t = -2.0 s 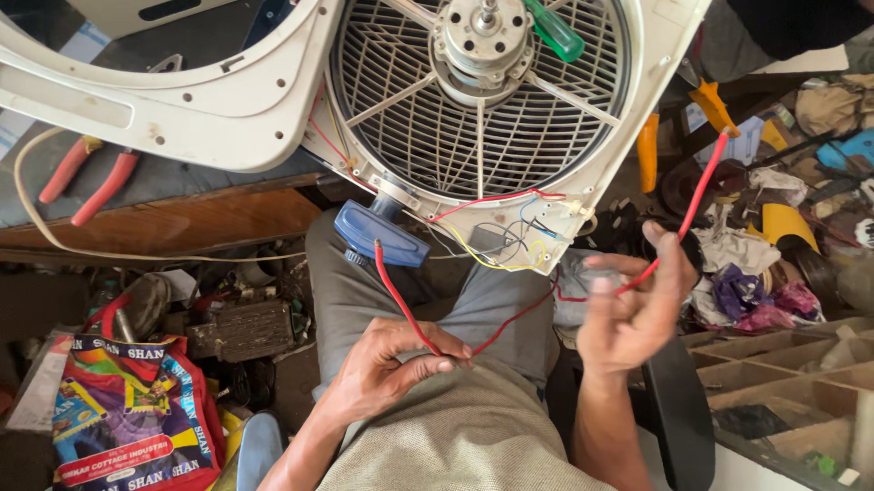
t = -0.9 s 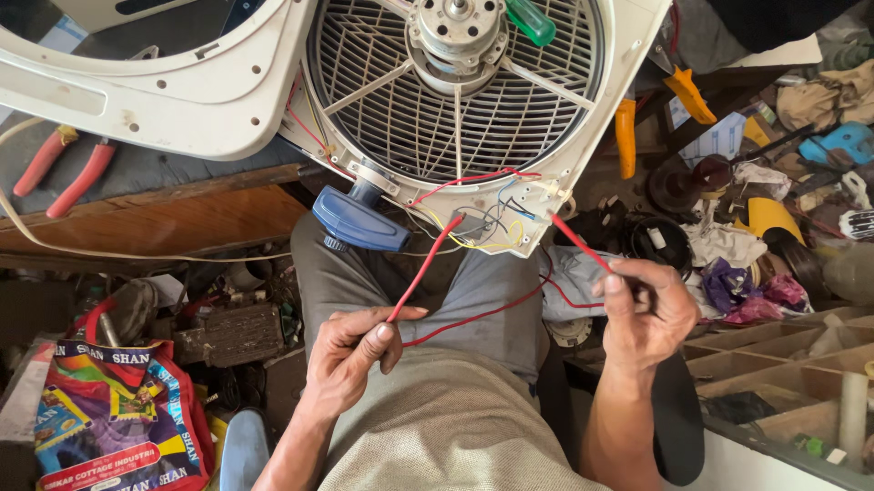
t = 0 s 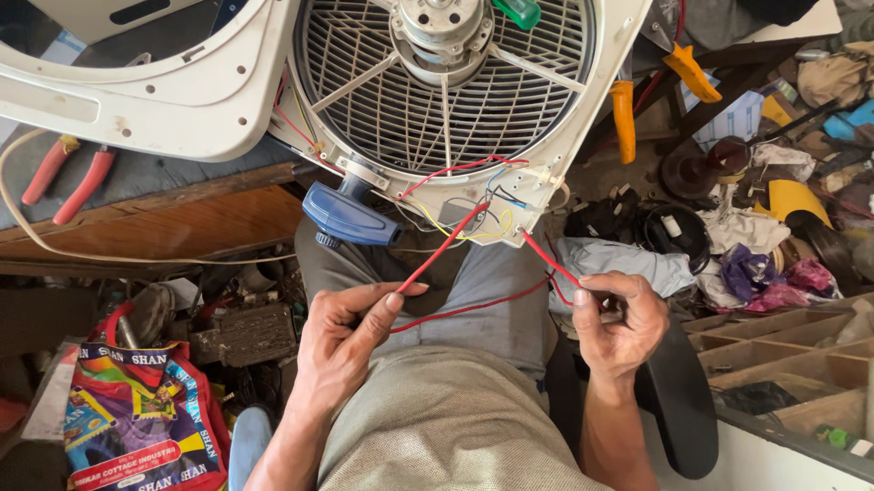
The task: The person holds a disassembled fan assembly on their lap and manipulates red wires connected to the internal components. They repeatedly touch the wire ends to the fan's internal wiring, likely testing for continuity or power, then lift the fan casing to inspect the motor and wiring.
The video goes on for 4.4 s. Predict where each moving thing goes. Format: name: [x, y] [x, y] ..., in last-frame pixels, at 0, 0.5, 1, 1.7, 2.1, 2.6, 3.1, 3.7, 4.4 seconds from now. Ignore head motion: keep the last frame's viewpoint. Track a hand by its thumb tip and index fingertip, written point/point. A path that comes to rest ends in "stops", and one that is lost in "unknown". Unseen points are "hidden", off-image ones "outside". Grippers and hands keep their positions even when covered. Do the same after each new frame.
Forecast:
red test lead probe: [553, 263] [536, 264] [534, 263] [532, 262] [534, 263] [532, 262] [530, 261] [534, 263] [526, 260]
right hand: [580, 290]/[591, 281] [565, 290]/[577, 280] [563, 288]/[575, 280] [562, 288]/[574, 280] [562, 288]/[574, 279] stops

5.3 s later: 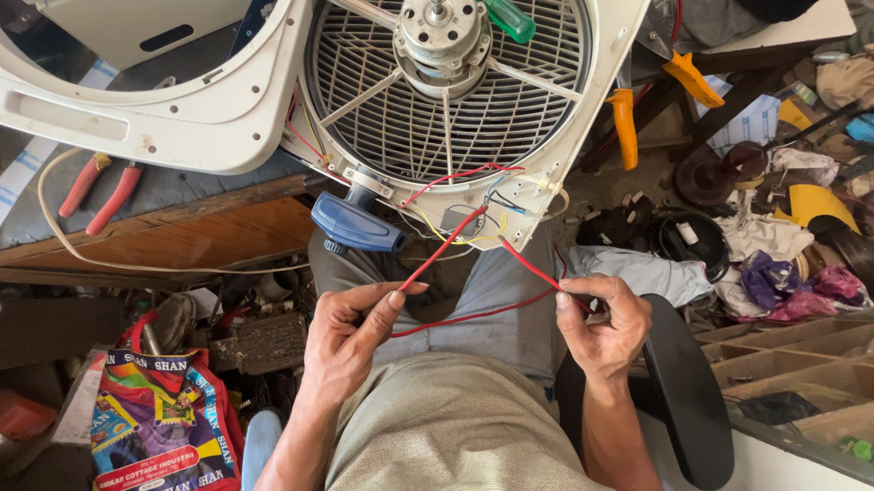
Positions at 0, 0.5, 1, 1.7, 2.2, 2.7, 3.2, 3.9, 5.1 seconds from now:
red test lead probe: [531, 267] [538, 269] [532, 268] [530, 267] [528, 212] [518, 203] [518, 207] [522, 200] [525, 197]
right hand: [561, 293]/[573, 282] [564, 294]/[576, 283] [560, 293]/[572, 282] [561, 292]/[571, 282] [558, 236]/[569, 226] [546, 224]/[559, 216] [548, 229]/[560, 218] [549, 223]/[560, 213] [551, 219]/[564, 209]

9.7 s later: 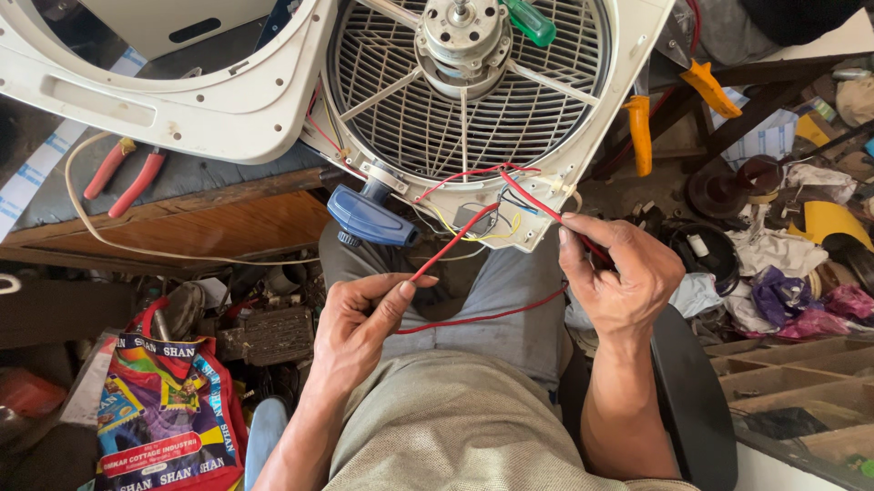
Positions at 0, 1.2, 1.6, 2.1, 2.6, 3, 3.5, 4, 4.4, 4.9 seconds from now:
red test lead probe: [449, 245] [448, 245] [449, 249] [449, 249] [448, 247] [447, 246] [451, 250] [459, 277] stops
left hand: [415, 285]/[430, 282] [414, 285]/[429, 282] [415, 289]/[430, 286] [414, 287]/[429, 284] [413, 286]/[428, 283] [412, 286]/[427, 283] [415, 293]/[430, 289] [421, 317]/[435, 313] stops

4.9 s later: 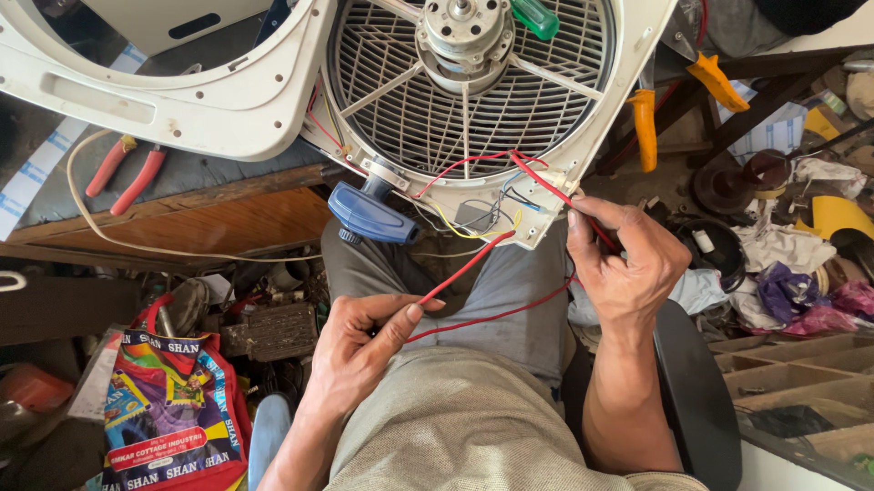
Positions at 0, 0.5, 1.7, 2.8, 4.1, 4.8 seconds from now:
red test lead probe: [462, 271] [459, 271] [461, 275] [448, 244] stops
left hand: [424, 310]/[437, 307] [421, 311]/[435, 308] [422, 317]/[436, 314] [413, 283]/[427, 281] stops

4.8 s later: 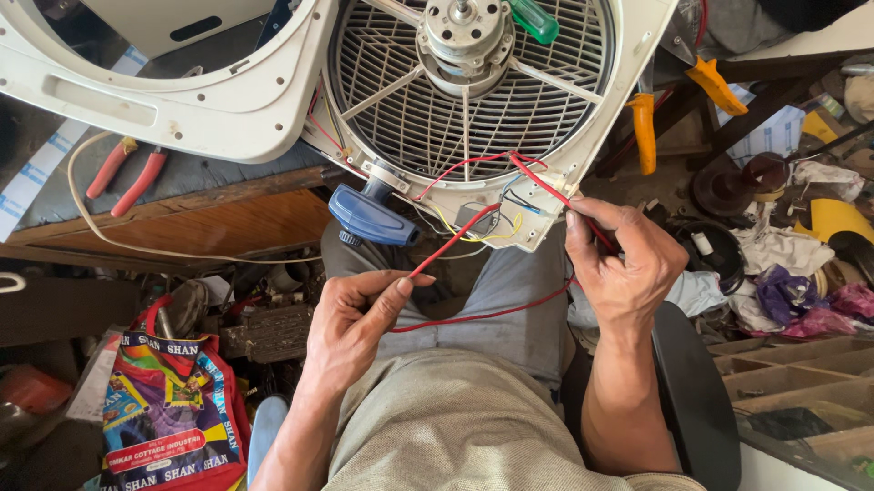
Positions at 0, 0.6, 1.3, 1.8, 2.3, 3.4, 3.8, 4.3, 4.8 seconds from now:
red test lead probe: [448, 244] [447, 243] [449, 245] [532, 266] [689, 236] outside outside outside outside
red test lead probe: [546, 187] [537, 200] [541, 192] [668, 253] [736, 287] outside outside outside outside
white fan housing with motor and grille: [464, 79] [464, 79] [464, 79] [464, 79] [464, 79] [491, 64] [484, 66] [474, 65] [473, 65]
left hand: [413, 282]/[427, 281] [412, 282]/[426, 282] [413, 282]/[428, 281] [504, 329]/[521, 330] [684, 324]/[694, 301] [454, 246]/[453, 217] [462, 236]/[465, 204] [489, 211]/[484, 189] [487, 248]/[487, 223]
right hand: [572, 209]/[585, 200] [565, 221]/[578, 212] [571, 215]/[585, 205] [630, 309]/[638, 286] [648, 318]/[712, 306] outside outside outside [856, 216]/outside

